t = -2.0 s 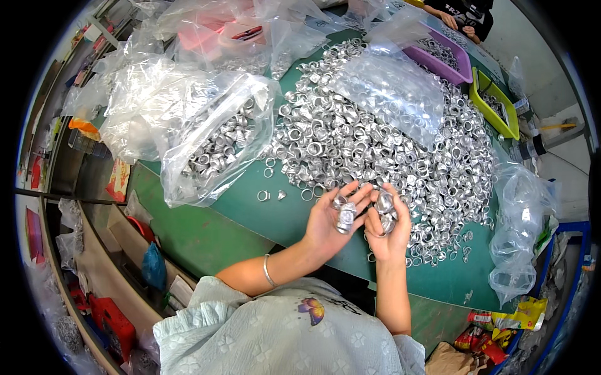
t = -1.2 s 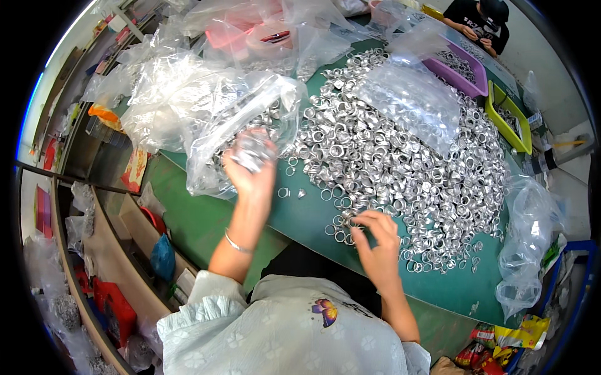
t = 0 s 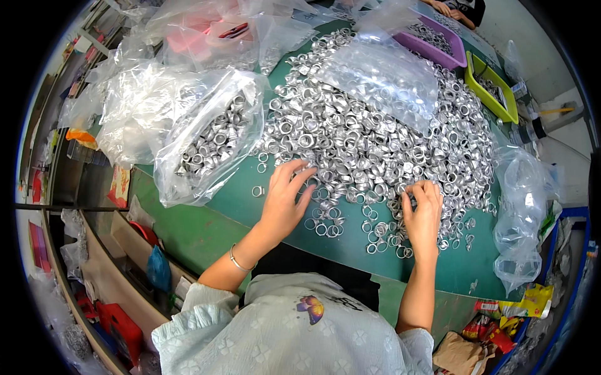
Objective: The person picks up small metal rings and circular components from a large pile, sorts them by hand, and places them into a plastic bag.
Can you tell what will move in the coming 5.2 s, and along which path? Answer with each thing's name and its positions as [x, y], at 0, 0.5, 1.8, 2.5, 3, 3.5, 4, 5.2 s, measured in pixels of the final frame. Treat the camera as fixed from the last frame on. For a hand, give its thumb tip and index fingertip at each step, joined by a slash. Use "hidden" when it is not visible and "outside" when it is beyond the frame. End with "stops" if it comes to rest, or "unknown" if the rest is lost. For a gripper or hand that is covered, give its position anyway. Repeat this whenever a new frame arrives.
bunch of silver rings: hidden hidden [371, 239] hidden hidden [374, 256] [349, 247] [382, 228]
silver ring: hidden hidden [383, 242] [399, 246] [389, 257] [383, 258] hidden hidden
left hand: [311, 190]/[314, 169] [345, 203]/[356, 186] [364, 249]/[371, 230] [338, 215]/[343, 207] [376, 262]/[387, 240] [368, 264]/[380, 248] [350, 253]/[360, 241] [386, 217]/[395, 230]
right hand: [407, 195]/[410, 193] [407, 226]/[410, 218] [387, 239]/[377, 240] [405, 249]/[403, 245] [390, 253]/[385, 250] [382, 255]/[376, 254] [396, 235]/[399, 229] [382, 232]/[383, 226]

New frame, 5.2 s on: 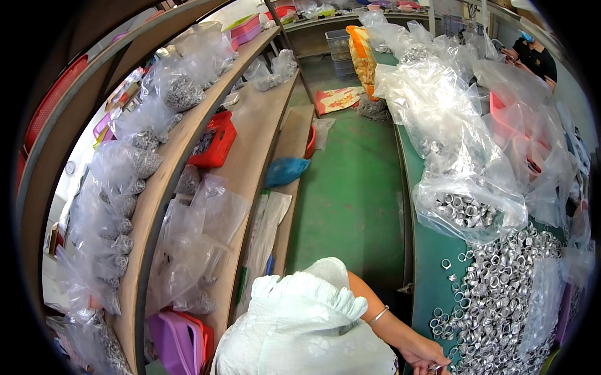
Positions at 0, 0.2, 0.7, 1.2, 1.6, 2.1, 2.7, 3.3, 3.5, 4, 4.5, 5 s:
bunch of silver rings: [434, 367] [431, 364] [421, 358] [415, 354] [413, 367] [415, 358] [410, 350] [415, 339] [417, 335] [421, 325] [429, 330] [438, 336]
left hand: [445, 365]/outside [438, 371]/outside [413, 368]/[444, 354] [408, 362]/[429, 360] outside [418, 370]/[417, 372] [412, 360]/[415, 357] [427, 314]/[438, 310] [429, 323]/[440, 319] [427, 331]/[426, 329] [434, 321]/[443, 323] [447, 336]/[445, 340]
right hand: [441, 369]/[447, 367] outside [418, 374]/outside [417, 374]/outside outside outside [424, 367]/[434, 366] [436, 352]/[444, 352] [434, 338]/[442, 337] [440, 347]/[445, 345] [448, 353]/[444, 349] [443, 356]/[431, 361]

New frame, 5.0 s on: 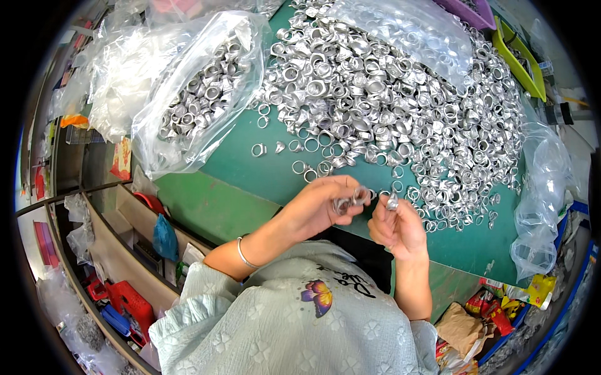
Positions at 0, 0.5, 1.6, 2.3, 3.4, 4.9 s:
bunch of silver rings: [346, 203] [320, 230] [311, 208] [273, 186] [295, 212] [296, 221]
silver ring: [392, 202] hidden [337, 202] hidden hidden hidden
silver signet ring: hidden hidden hidden [345, 174] [343, 204] [347, 212]
silver ring: hidden hidden hidden [293, 163] [328, 200] [330, 213]
left hand: [354, 191]/[360, 194] [342, 234]/[345, 230] [336, 212]/[338, 193] [290, 172]/[289, 160] [321, 211]/[322, 209] [327, 225]/[327, 222]
right hand: [387, 195]/[383, 217] [345, 236]/[345, 252] [344, 203]/[340, 202] [348, 184]/[350, 179] [335, 218]/[331, 206] [339, 224]/[340, 212]

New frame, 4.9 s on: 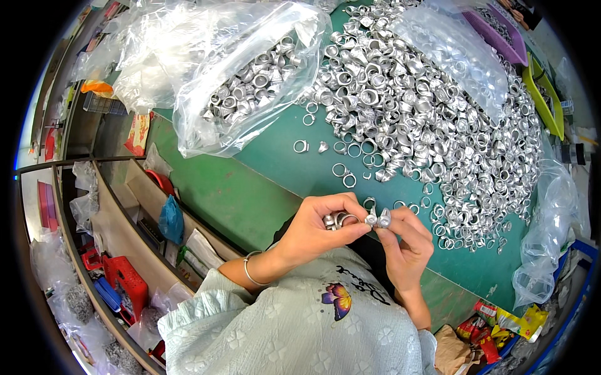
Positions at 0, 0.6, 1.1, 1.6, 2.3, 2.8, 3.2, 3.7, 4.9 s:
bunch of silver rings: [336, 221] [340, 228] [342, 232] [341, 235] [322, 168] [348, 225] [356, 231] [347, 230] [338, 213]
silver signet ring: [384, 219] [387, 224] [389, 228] [391, 232] [397, 207] [388, 214] [377, 224] [384, 223] [379, 217]
silver ring: [371, 218] [374, 226] [377, 230] [378, 233] [335, 156] hidden hidden hidden hidden
left hand: [366, 229]/[367, 226] [369, 238]/[368, 232] [372, 243]/[372, 236] [370, 244]/[372, 236] [335, 164]/[334, 155] [355, 191]/[382, 200] [372, 237]/[388, 203] [372, 229]/[386, 207] [365, 223]/[373, 196]
right hand: [374, 229]/[378, 218] [376, 235]/[379, 225] [375, 239]/[379, 227] [375, 243]/[379, 233] [390, 216]/[388, 207] [383, 224]/[384, 216] [378, 232]/[383, 224] [388, 229]/[382, 223] [375, 227]/[374, 219]

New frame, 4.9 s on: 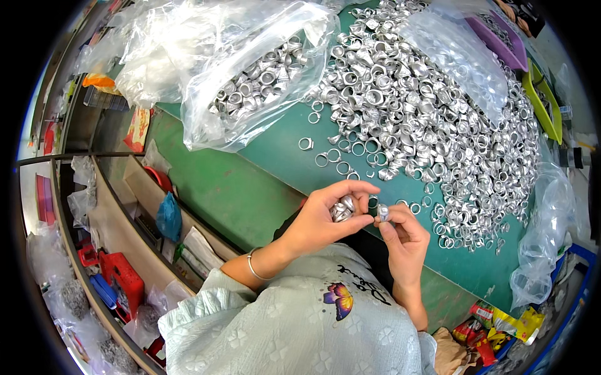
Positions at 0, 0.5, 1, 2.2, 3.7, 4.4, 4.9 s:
bunch of silver rings: [343, 209] [354, 222] [356, 225] [352, 225] [337, 223] [326, 201] [339, 223]
row of silver signet rings: hidden hidden hidden [411, 208] [377, 226] [387, 208] [384, 221]
left hand: [369, 219]/[377, 193] [370, 237]/[385, 183] [370, 233]/[391, 206] [376, 237]/[377, 229] [360, 234]/[364, 228] [343, 193]/[347, 186] [362, 218]/[362, 210]
right hand: [378, 224]/[378, 216] [377, 230]/[381, 219] [380, 231]/[382, 222] [403, 222]/[400, 215] [374, 241]/[379, 231] [378, 223]/[384, 212] [368, 238]/[376, 225]

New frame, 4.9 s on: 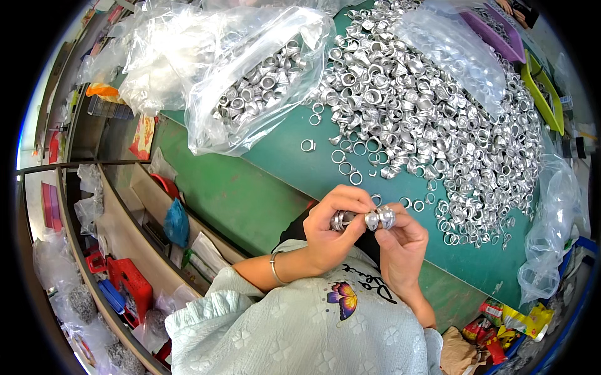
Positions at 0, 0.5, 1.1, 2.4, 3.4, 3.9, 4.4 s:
bunch of silver rings: [342, 221] [343, 233] [343, 224] [350, 231] [349, 233] [325, 168] [366, 230]
row of silver signet rings: [386, 218] [387, 228] [393, 220] [398, 218] [392, 223] [398, 207] [379, 223]
left hand: [364, 216]/[364, 207] [369, 225]/[366, 219] [367, 213]/[367, 205] [378, 233]/[380, 222] [376, 237]/[379, 223] [335, 161]/[332, 156] [374, 191]/[399, 209]
right hand: [371, 235]/[378, 222] [366, 245]/[376, 232] [381, 229]/[387, 222] [393, 229]/[392, 221] [377, 235]/[388, 225] [383, 218]/[396, 213] [380, 233]/[386, 225]

